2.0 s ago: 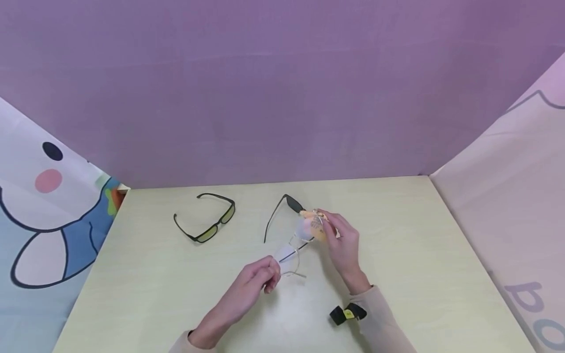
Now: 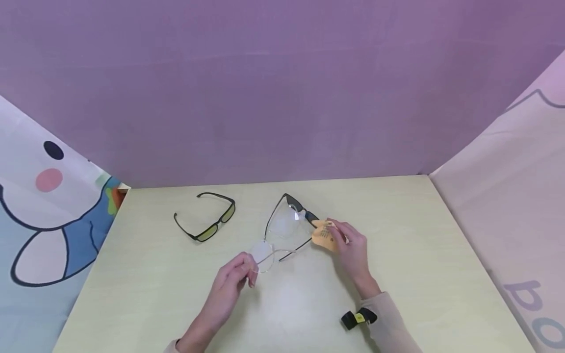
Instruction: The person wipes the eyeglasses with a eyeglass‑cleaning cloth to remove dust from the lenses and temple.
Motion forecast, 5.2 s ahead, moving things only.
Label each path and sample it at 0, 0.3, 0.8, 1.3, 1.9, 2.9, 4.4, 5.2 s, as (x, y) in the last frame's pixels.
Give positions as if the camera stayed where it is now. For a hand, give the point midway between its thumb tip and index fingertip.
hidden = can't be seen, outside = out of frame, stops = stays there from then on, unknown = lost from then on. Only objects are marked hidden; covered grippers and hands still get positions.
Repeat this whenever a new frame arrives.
clear thin-framed eyeglasses: (277, 236) (259, 235) (243, 235) (246, 246) (249, 249) stops
black sunglasses with dark lenses: (299, 215) (299, 215) (299, 215) (299, 215) (299, 215) (299, 215) (300, 213) (317, 207)
orange cleaning cloth: (324, 235) (330, 239) (329, 243) (328, 244) (327, 246) (326, 246) (344, 244) (346, 243)
left hand: (250, 271) (239, 270) (230, 270) (231, 275) (233, 279) (235, 276) (319, 231) (322, 229)
right hand: (326, 225) (332, 229) (332, 234) (330, 235) (328, 237) (328, 238) (350, 234) (354, 235)

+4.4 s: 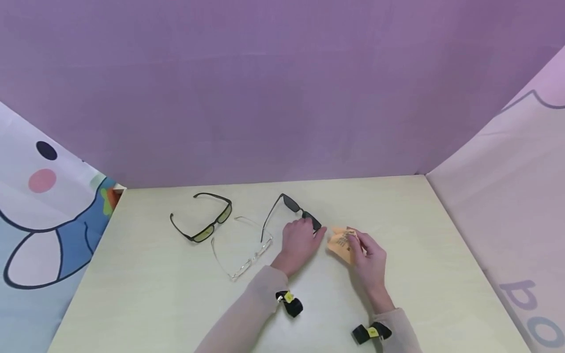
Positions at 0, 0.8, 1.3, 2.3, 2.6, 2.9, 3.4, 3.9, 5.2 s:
black sunglasses with dark lenses: (297, 214) (314, 208) (324, 216) (321, 232) (317, 233) (320, 238) (317, 241) (315, 238) (307, 237)
orange cleaning cloth: (341, 244) (343, 244) (335, 249) (311, 266) (321, 252) (308, 272) (303, 272) (300, 268) (315, 253)
left hand: (316, 231) (319, 230) (316, 247) (298, 260) (297, 261) (294, 265) (292, 266) (290, 264) (283, 263)
right hand: (347, 234) (350, 235) (336, 237) (307, 247) (312, 240) (304, 253) (299, 253) (296, 250) (305, 241)

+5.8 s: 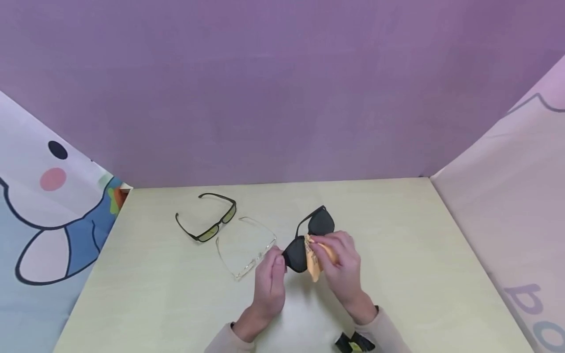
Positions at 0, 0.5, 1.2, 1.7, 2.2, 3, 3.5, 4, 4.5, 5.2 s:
black sunglasses with dark lenses: (307, 236) (306, 232) (305, 233) (312, 238) (314, 243) (311, 247) stops
orange cleaning cloth: (317, 257) (304, 274) (302, 275) (300, 277) (301, 275) (330, 237) stops
right hand: (308, 245) (297, 263) (298, 258) (294, 258) (296, 257) (327, 228) (325, 226) (324, 226) (322, 230) (325, 230)

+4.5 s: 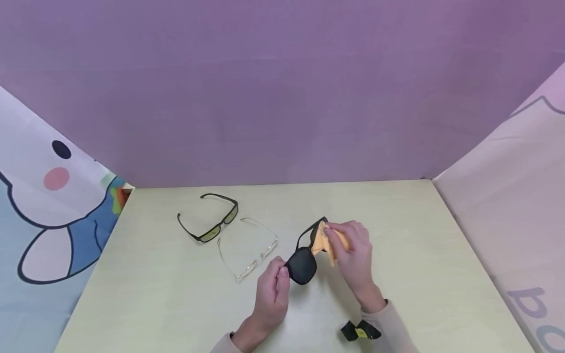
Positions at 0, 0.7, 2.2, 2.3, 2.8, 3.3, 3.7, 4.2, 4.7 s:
orange cleaning cloth: (327, 241) (329, 239) (335, 242) (332, 245) (334, 240) (322, 255) (336, 241) (335, 243) (340, 240)
right hand: (324, 231) (328, 231) (333, 231) (330, 235) (332, 230) (322, 241) (335, 232) (334, 232) (340, 230)

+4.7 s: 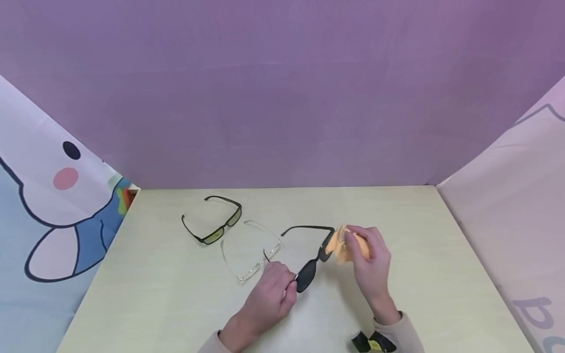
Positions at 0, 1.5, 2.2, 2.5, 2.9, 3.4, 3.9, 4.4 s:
black sunglasses with dark lenses: (313, 257) (319, 240) (319, 236) (320, 236) (317, 238) stops
orange cleaning cloth: (343, 245) (315, 265) (317, 258) (313, 260) (313, 261) (313, 256) (312, 268) (307, 257)
left hand: (293, 284) (302, 277) (302, 271) (301, 270) (301, 276) stops
right hand: (344, 235) (304, 259) (309, 250) (304, 256) (302, 257) (303, 246) (301, 262) (300, 249)

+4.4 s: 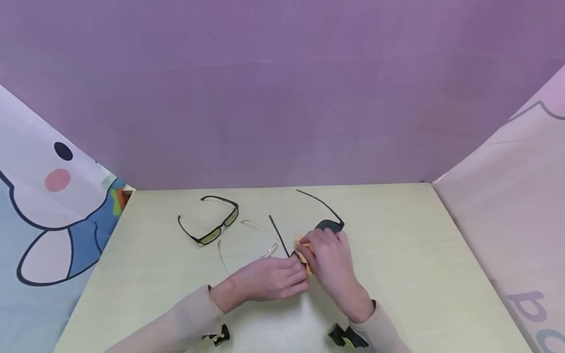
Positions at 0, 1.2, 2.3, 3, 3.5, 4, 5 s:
orange cleaning cloth: (305, 255) (309, 253) (315, 258) (324, 250) (320, 243) (323, 241) (319, 244)
right hand: (298, 248) (301, 251) (306, 251) (317, 238) (315, 231) (316, 230) (313, 235)

